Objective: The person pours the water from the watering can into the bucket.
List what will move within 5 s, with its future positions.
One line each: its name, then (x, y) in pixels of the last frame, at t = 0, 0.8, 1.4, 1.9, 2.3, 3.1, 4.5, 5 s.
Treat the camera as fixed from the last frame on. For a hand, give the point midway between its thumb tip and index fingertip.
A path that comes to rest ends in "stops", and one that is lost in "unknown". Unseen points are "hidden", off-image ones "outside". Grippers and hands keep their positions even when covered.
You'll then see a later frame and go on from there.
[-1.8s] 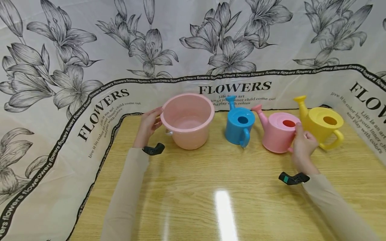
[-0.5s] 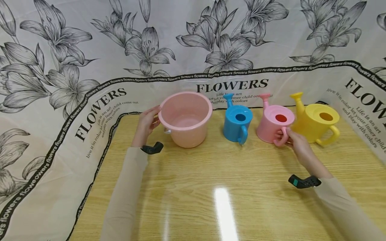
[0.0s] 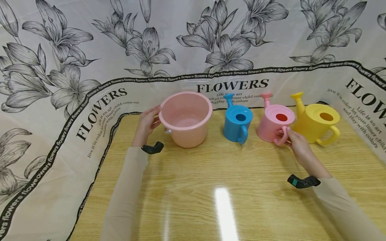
blue watering can: (238, 123) (238, 123) (238, 123) (238, 123) (238, 123) (239, 128) (244, 131) (244, 132)

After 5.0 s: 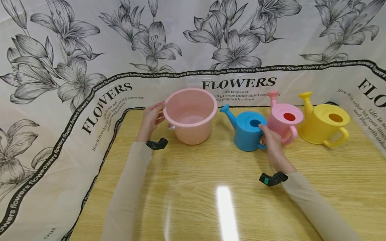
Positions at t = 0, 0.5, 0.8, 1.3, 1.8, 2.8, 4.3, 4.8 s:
blue watering can: (249, 131) (250, 130) (252, 125) (258, 117) (254, 113) (241, 110) (235, 101) (233, 100)
right hand: (269, 131) (269, 126) (273, 120) (282, 111) (278, 104) (263, 98) (253, 86) (250, 85)

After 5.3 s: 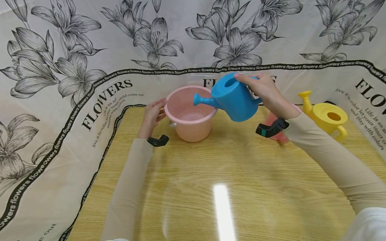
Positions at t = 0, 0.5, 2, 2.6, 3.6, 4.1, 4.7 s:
right hand: (251, 83) (249, 81) (244, 77) stops

